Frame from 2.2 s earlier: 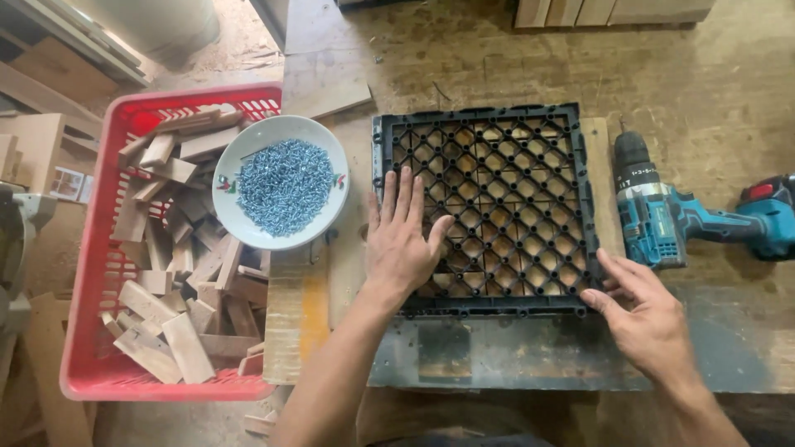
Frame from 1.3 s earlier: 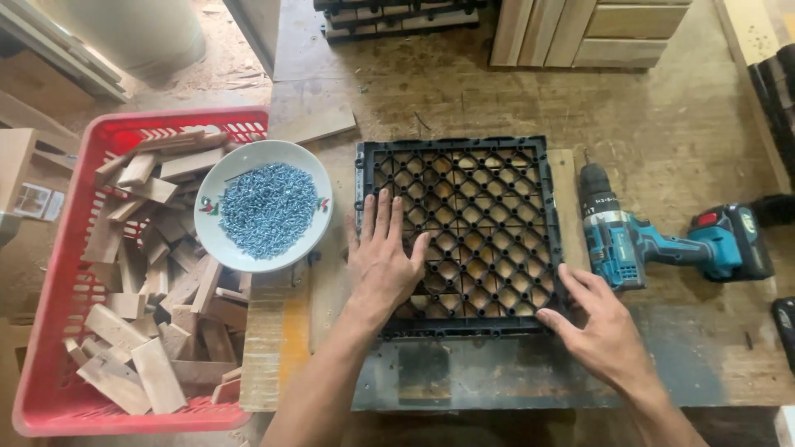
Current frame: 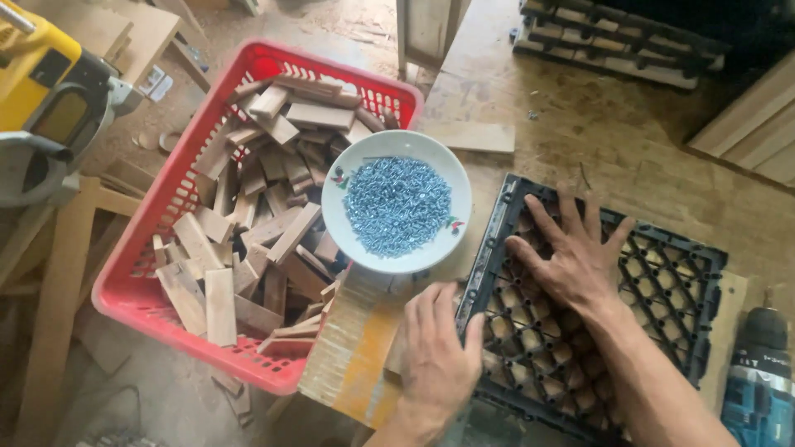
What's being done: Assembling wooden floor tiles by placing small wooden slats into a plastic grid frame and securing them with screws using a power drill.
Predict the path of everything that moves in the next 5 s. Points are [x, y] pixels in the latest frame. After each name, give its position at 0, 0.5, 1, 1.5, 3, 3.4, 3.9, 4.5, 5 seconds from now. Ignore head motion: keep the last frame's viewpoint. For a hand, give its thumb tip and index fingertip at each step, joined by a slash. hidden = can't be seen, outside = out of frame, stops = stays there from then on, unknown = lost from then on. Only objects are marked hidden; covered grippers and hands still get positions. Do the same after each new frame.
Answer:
black plastic grid frame: [584, 320] [568, 303] [576, 307] [590, 317] [573, 312] [575, 313] [582, 310] [592, 303] [598, 319]
left hand: [486, 315]/[464, 292] [467, 340]/[458, 325] [499, 316]/[496, 278] [511, 225]/[500, 203] [506, 173]/[498, 183] [501, 172]/[492, 179] [502, 170]/[490, 176] [503, 172]/[492, 175] [508, 171]/[497, 177]
right hand: [512, 241]/[527, 195] [501, 233]/[528, 191] [503, 231]/[531, 187] [510, 233]/[523, 195] [698, 263]/[699, 268] [698, 261]/[710, 260] [611, 333]/[664, 291] [588, 357]/[611, 321] [556, 357]/[606, 322]

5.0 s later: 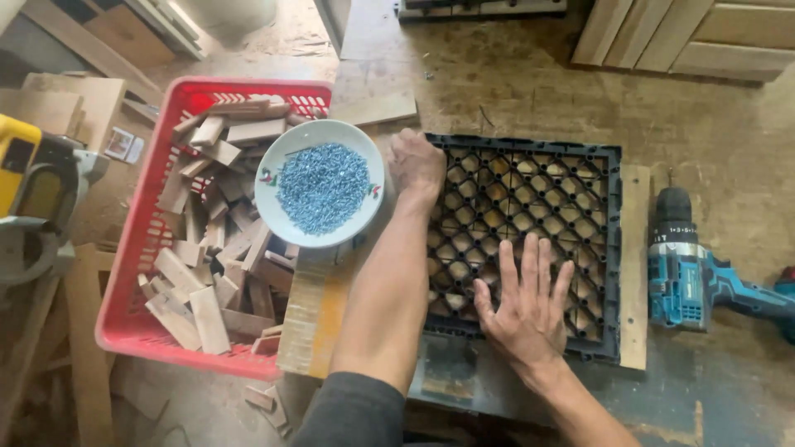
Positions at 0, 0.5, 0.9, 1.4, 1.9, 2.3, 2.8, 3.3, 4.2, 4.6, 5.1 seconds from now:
black plastic grid frame: [517, 243] [507, 245] [501, 245] [502, 246] [499, 247] [504, 237] [504, 244] [501, 236] [505, 245] stops
left hand: [415, 137]/[411, 145] [474, 191]/[461, 162] [493, 210]/[459, 176] [498, 223]/[465, 183] [504, 237]/[474, 192] [487, 245]/[477, 199] [499, 236]/[474, 191] [518, 266]/[476, 199] [450, 345]/[449, 219] stops
right hand: [477, 284]/[506, 241] [473, 286]/[506, 240] [547, 273]/[586, 223] [532, 278]/[561, 228] [433, 25]/outside [378, 98]/[390, 54] [520, 155]/[528, 117] [576, 348]/[590, 250] [563, 146]/[606, 103] [596, 156]/[652, 92] [562, 231]/[599, 183]

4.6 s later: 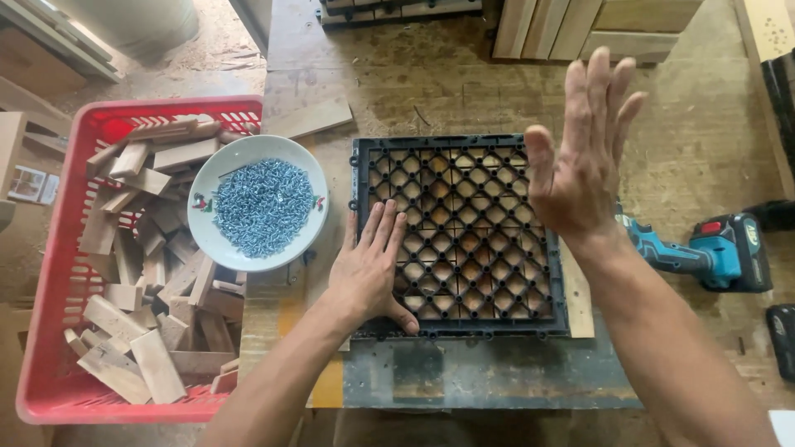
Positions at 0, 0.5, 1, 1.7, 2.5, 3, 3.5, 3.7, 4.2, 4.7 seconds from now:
teal cordless drill: [653, 251] [653, 251] [653, 251] [653, 251] [673, 213] [557, 255] [553, 284] [550, 307] [458, 135] [398, 104]
small metal screw: hidden hidden hidden hidden hidden [384, 219] [405, 251] [407, 258] [349, 167] hidden
left hand: [419, 337]/[401, 214] [420, 339]/[402, 217] [421, 340]/[401, 218] [287, 219]/[263, 197] [251, 212]/[248, 205] [364, 216]/[379, 217] [386, 236]/[397, 243] [398, 247]/[405, 253] [437, 220]/[395, 193] [439, 223]/[394, 194]
right hand: [529, 140]/[569, 75] [510, 215]/[536, 165] [495, 312]/[501, 258] [607, 268]/[614, 208] [648, 245]/[685, 174] [659, 246]/[658, 212] unknown

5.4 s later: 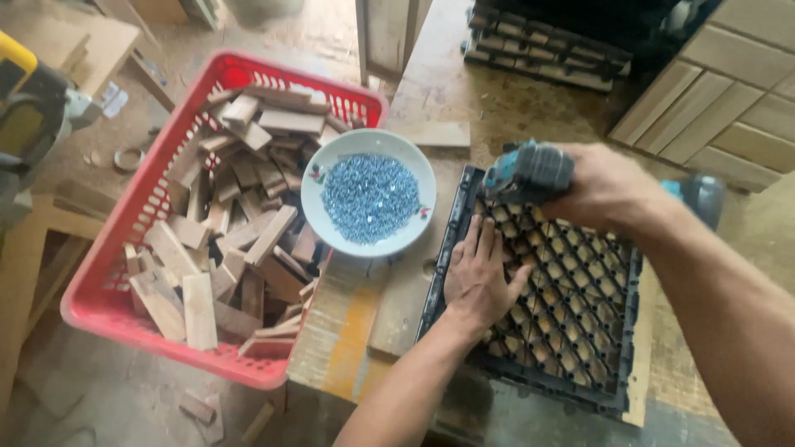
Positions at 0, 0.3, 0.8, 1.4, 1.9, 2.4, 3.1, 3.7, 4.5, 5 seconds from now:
teal cordless drill: [537, 176] [647, 220] [622, 276] [620, 298] [596, 238] [552, 208] [552, 237] outside outside outside
small metal screw: hidden hidden hidden hidden hidden hidden hidden hidden [649, 307] [710, 281]
left hand: [528, 264]/[497, 224] [394, 209]/[378, 198] [398, 200]/[398, 197] [461, 230]/[466, 237] [480, 280]/[455, 249] [482, 283]/[454, 248] [411, 226]/[390, 211] [443, 203]/[439, 205] [650, 291]/[649, 308] [642, 312]/[619, 216]
right hand: [548, 208]/[536, 176] [595, 246]/[617, 263] [587, 281]/[594, 294] [584, 323]/[603, 274] [557, 254]/[570, 248] [517, 244]/[527, 215] [535, 269]/[539, 233] [759, 389]/[770, 431] outside/[736, 416] outside

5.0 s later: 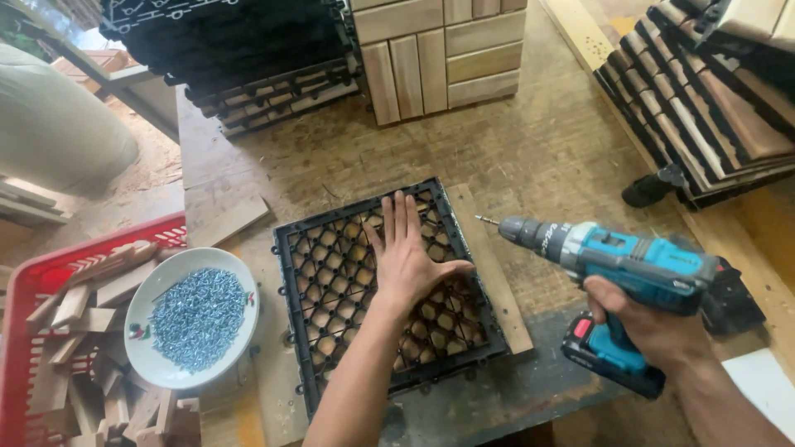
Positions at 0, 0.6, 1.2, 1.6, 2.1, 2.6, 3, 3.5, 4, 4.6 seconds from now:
teal cordless drill: [634, 271] [503, 155] [443, 137] [425, 138] [423, 163] [561, 205] [609, 284] [573, 286] [571, 304] [565, 254]
small metal screw: hidden hidden hidden hidden hidden hidden hidden hidden [424, 250] [435, 237]
left hand: [472, 264]/[408, 198] [477, 274]/[411, 201] [482, 276]/[412, 202] [479, 275]/[410, 202] [244, 303]/[223, 297] [219, 325]/[201, 318] [221, 327]/[210, 324] [266, 276]/[268, 266] [412, 243]/[424, 249] [450, 254]/[423, 232]
right hand: [585, 279]/[597, 297] [470, 183]/[503, 193] [420, 174]/[447, 167] [415, 182]/[427, 154] [409, 200]/[437, 183] [522, 237]/[532, 229] [568, 298]/[597, 326] [538, 306]/[561, 326] [531, 319]/[544, 299] [537, 286]/[549, 252]

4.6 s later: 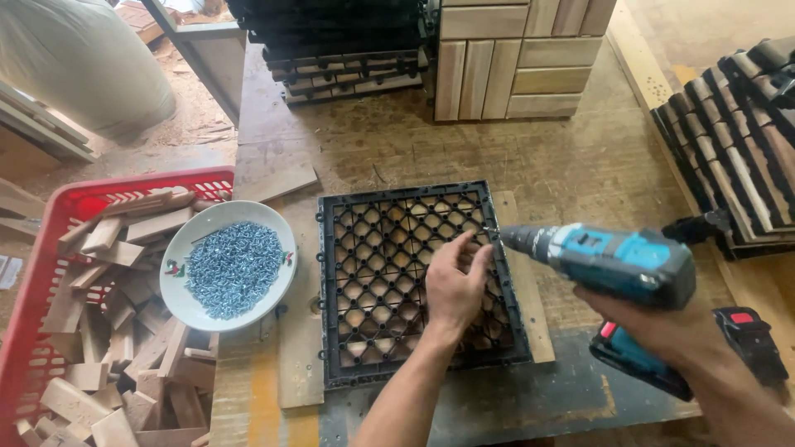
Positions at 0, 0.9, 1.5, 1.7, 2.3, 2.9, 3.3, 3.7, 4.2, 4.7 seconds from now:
teal cordless drill: [615, 267] [542, 178] [571, 204] [633, 249] [647, 327] [636, 344] [641, 343] [630, 290] [568, 226] [546, 201]
small metal screw: hidden hidden hidden hidden hidden [449, 267] [479, 264] [490, 251] hidden hidden
left hand: [493, 251]/[466, 228] [523, 286]/[449, 224] [291, 254]/[265, 248] [261, 266]/[257, 268] [241, 264]/[241, 256] [426, 260]/[432, 258] [468, 255]/[479, 262] [485, 255]/[488, 263] [510, 282]/[453, 228] [511, 284]/[450, 228]
right hand: [582, 293]/[597, 264] [542, 220]/[538, 210] [560, 248]/[562, 222] [594, 279]/[609, 278] [605, 346]/[622, 303] [579, 354]/[592, 355] [587, 364]/[602, 347] [595, 323]/[609, 272] [558, 262]/[564, 253] [553, 244]/[551, 229]

